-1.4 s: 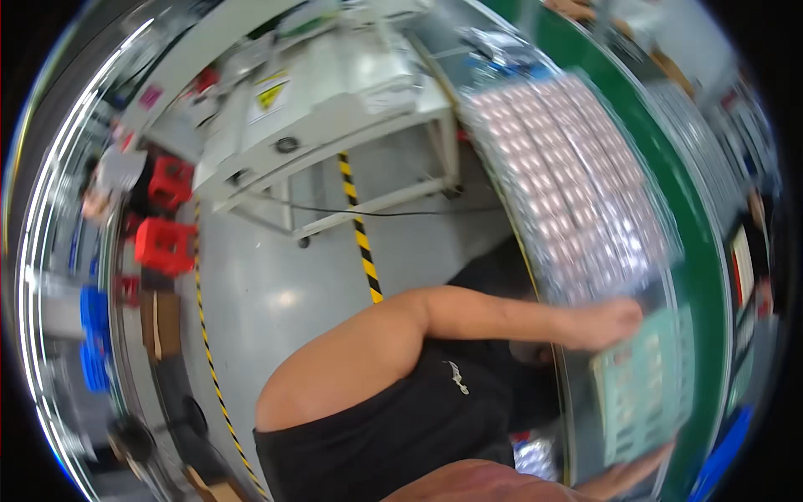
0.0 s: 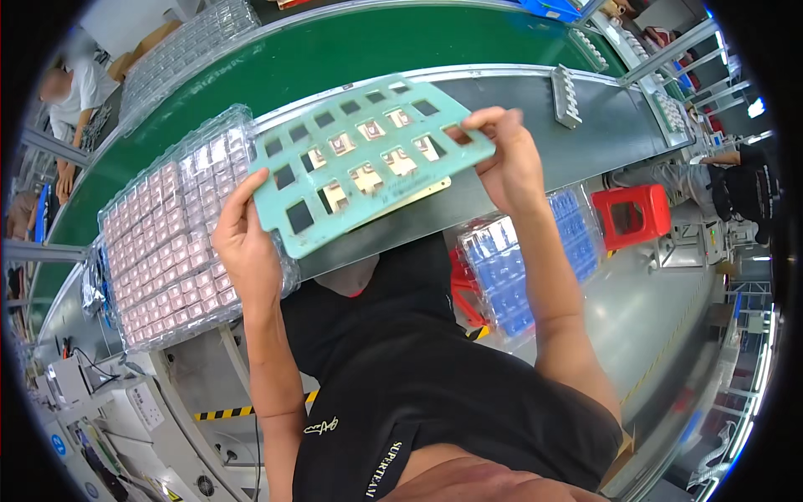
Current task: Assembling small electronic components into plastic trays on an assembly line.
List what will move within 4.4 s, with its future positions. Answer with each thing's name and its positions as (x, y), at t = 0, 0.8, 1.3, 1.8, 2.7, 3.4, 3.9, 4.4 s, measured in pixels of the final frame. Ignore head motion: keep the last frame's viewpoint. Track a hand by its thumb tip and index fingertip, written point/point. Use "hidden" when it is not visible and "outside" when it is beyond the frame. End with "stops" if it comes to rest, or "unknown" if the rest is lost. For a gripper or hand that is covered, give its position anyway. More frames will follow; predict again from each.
green cover plate with rectangular windows: (370, 157) (380, 159) (379, 160) (380, 161) (374, 163) (370, 175) (407, 106) (326, 36)
pale yellow fixture loaded with components: (376, 168) (376, 168) (376, 168) (376, 168) (370, 169) (369, 184) (409, 116) (327, 43)
left hand: (264, 191)/(265, 168) (320, 182)/(309, 164) (319, 184)/(312, 165) (320, 184)/(312, 167) (327, 178)/(323, 176) (336, 178)/(331, 168) (308, 197)/(310, 182) (360, 218)/(358, 216)
right hand: (505, 114)/(469, 115) (455, 149)/(451, 137) (452, 150)/(447, 139) (451, 152)/(447, 142) (450, 151)/(444, 153) (473, 168)/(456, 160) (462, 125)/(446, 115) (362, 60)/(363, 51)

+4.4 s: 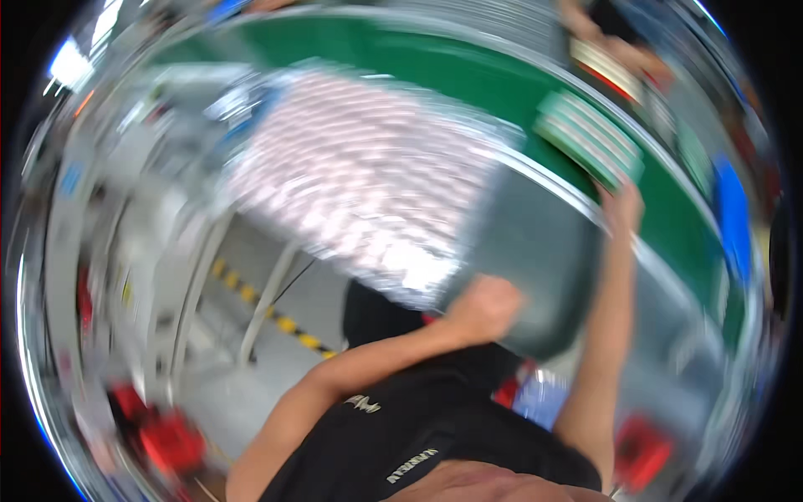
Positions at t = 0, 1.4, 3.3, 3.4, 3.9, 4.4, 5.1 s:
green cover plate with rectangular windows: (590, 138) (517, 99) stops
pale yellow fixture loaded with components: (586, 146) (514, 106) stops
narrow metal component jig: hidden hidden (701, 269) (699, 264) (690, 240) (635, 251) (568, 298)
narrow green jig cover: hidden hidden (696, 265) (694, 262) (684, 239) (626, 251) (557, 294)
left hand: (499, 305)/(499, 301) (511, 307)/(516, 301) (486, 310)/(501, 303) (488, 309)/(504, 302) (498, 308)/(510, 302) (514, 308)/(521, 304) (547, 299)/(545, 284)
right hand: (587, 171)/(592, 163) (636, 227)/(644, 217) (691, 288)/(707, 290) (690, 289)/(703, 288) (681, 256)/(691, 264) (623, 285)/(641, 283) (572, 321)/(565, 319)

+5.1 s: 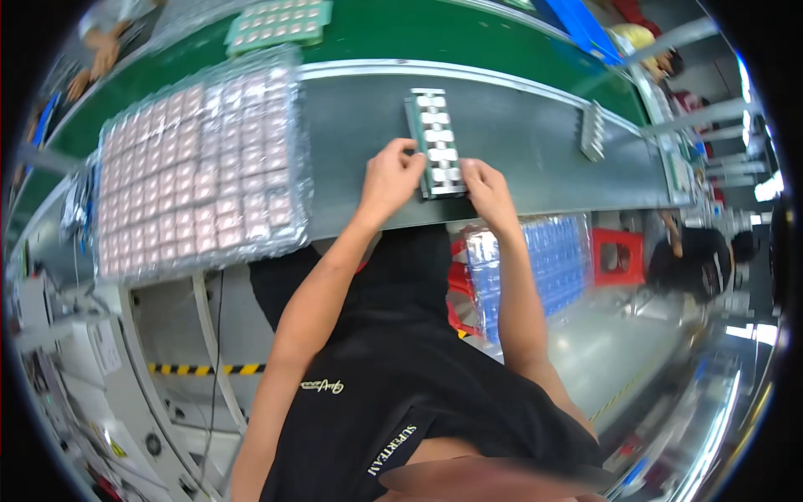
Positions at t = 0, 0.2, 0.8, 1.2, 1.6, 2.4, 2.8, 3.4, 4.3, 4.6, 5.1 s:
narrow metal component jig: (437, 142) (426, 144) (429, 142) (420, 137) (424, 139) (432, 139) stops
narrow green jig cover: (418, 141) (411, 142) (424, 144) (429, 118) (477, 105) (599, 121) (597, 128) stops
small pink square component: hidden hidden hidden hidden hidden (434, 178) (439, 177) (337, 146) (198, 144) (188, 148) hidden
small pink square component: hidden hidden hidden hidden hidden (451, 175) (453, 170) (476, 136) (204, 135) (211, 127) hidden
left hand: (419, 157)/(411, 149) (418, 150)/(406, 144) (401, 144)/(398, 143) (423, 137)/(417, 130) (411, 152)/(410, 134) (404, 161)/(406, 148) (443, 178)/(433, 167) (330, 151)/(326, 139) (197, 155)/(199, 148) (179, 153)/(180, 146) (339, 128)/(339, 120)
right hand: (460, 164)/(455, 169) (451, 157)/(442, 160) (459, 157)/(453, 156) (464, 151)/(460, 124) (504, 148)/(507, 126) (594, 126)/(600, 126) (459, 173)/(460, 168) (479, 131)/(472, 122) (205, 134)/(204, 126) (215, 127)/(215, 123) (320, 117)/(327, 104)

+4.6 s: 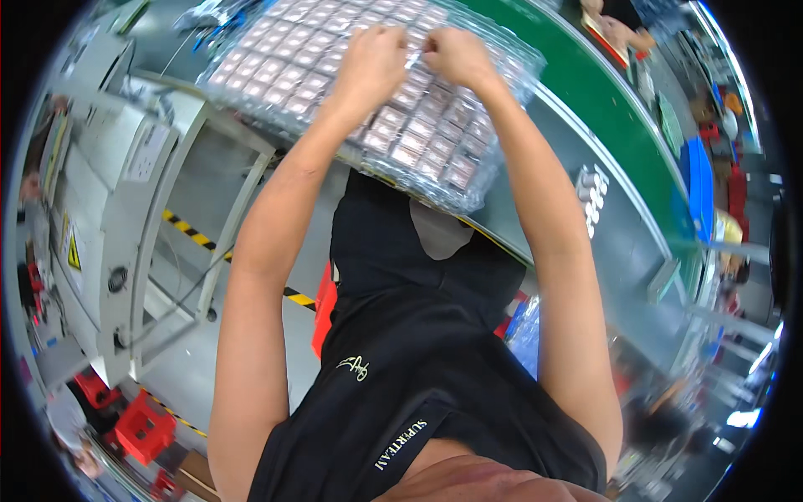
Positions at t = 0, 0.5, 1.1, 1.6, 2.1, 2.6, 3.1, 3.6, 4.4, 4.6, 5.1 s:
small pink square component: (573, 220) (573, 220) (566, 205) (565, 203) (566, 200) (563, 199) (571, 193) (575, 185) (574, 179) (568, 170) (550, 143)
small pink square component: (586, 227) (586, 227) (577, 214) (581, 218) (584, 220) (582, 221) (586, 225) stops
left hand: (396, 48)/(399, 44) (564, 159)/(564, 153) (569, 210)/(562, 196) (567, 207)/(558, 196) (564, 204)/(562, 193) (559, 204)/(558, 191) (568, 185)/(571, 181) (572, 175)/(583, 171) (570, 169)/(583, 164) (563, 158)/(578, 154) (548, 129)/(558, 126)
right hand: (425, 55)/(425, 51) (541, 133)/(548, 127) (570, 213)/(569, 209) (574, 219)/(570, 214) (579, 220)/(572, 218) (576, 220)/(571, 216) (580, 219)/(575, 217) (583, 219)/(577, 215) (588, 219)/(581, 214) stops

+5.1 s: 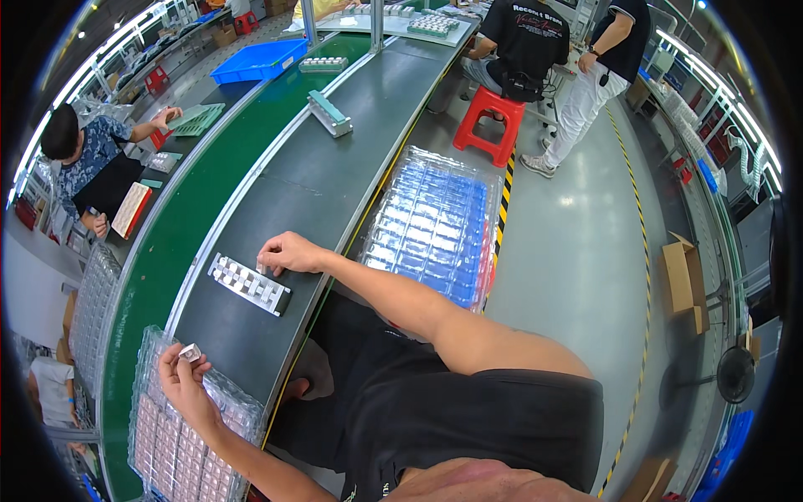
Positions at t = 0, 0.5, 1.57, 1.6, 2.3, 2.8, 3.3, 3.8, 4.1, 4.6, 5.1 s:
small pink square component: (189, 354) (193, 355) (150, 396) (149, 403) (150, 403) (163, 404) (163, 414) hidden hidden hidden hidden
small pink square component: (261, 267) (260, 267) (272, 227) (263, 231) (159, 375) (158, 397) (159, 398) hidden hidden hidden hidden
small pink square component: hidden hidden hidden hidden hidden hidden hidden (249, 282) (246, 276) (242, 291) (140, 376)
small pink square component: hidden hidden hidden hidden hidden hidden hidden (251, 267) (253, 262) (252, 262) (240, 250)
left hand: (181, 356)/(177, 344) (183, 357)/(181, 344) (154, 410)/(151, 399) (152, 413)/(148, 402) (156, 409)/(154, 406) (165, 406)/(166, 408) (162, 416)/(161, 414) (193, 343)/(193, 336) (245, 279)/(245, 285) (242, 286)/(239, 294) (140, 375)/(140, 369)
right hand: (259, 258)/(260, 264) (259, 258)/(259, 263) (261, 228)/(253, 234) (255, 228)/(247, 233) (159, 376)/(155, 370) (154, 397)/(152, 392) (158, 397)/(155, 392) (229, 256)/(236, 250) (254, 267)/(257, 258) (248, 264)/(252, 263) (245, 243)/(233, 241)

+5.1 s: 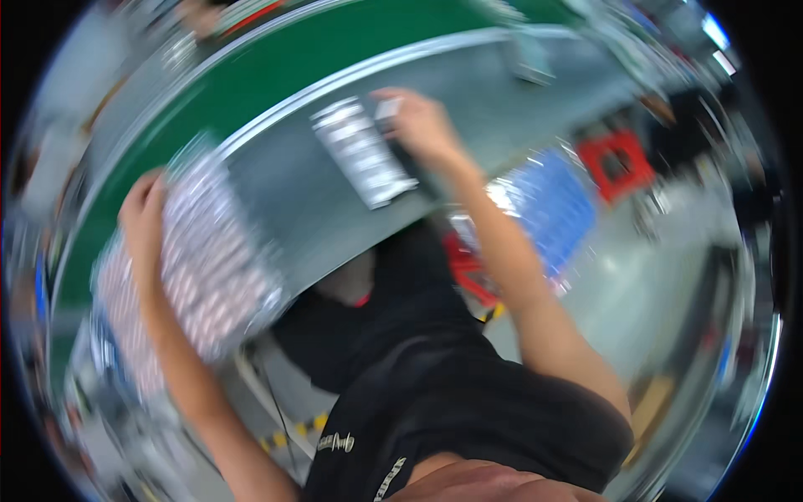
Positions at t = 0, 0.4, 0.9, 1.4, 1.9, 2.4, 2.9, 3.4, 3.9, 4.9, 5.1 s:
small pink square component: (164, 178) (154, 193) (170, 199) (145, 228) hidden hidden hidden hidden hidden hidden hidden
small pink square component: (388, 109) (240, 135) (162, 186) (161, 194) hidden hidden hidden hidden hidden hidden hidden
small pink square component: hidden hidden hidden hidden hidden (360, 126) (267, 127) (161, 190) (167, 185) (172, 185) (169, 193)
small pink square component: hidden hidden hidden hidden hidden (376, 118) (396, 111) (388, 109) (394, 106) (224, 310) (230, 318)
left hand: (165, 177)/(169, 170) (151, 194)/(153, 191) (169, 200)/(170, 201) (134, 228)/(137, 230) (164, 200)/(169, 198) (363, 124)/(350, 129) (262, 125)/(258, 124) (152, 185)/(154, 183) (159, 184)/(159, 181) (167, 188)/(167, 191) (159, 191)/(161, 191)
right hand: (396, 106)/(381, 96) (243, 122)/(242, 119) (159, 181)/(160, 172) (165, 187)/(166, 187) (227, 120)/(231, 114) (374, 121)/(378, 119) (406, 105)/(402, 103) (399, 104)/(395, 102) (405, 100)/(397, 97) (239, 292)/(233, 289) (246, 301)/(239, 298)

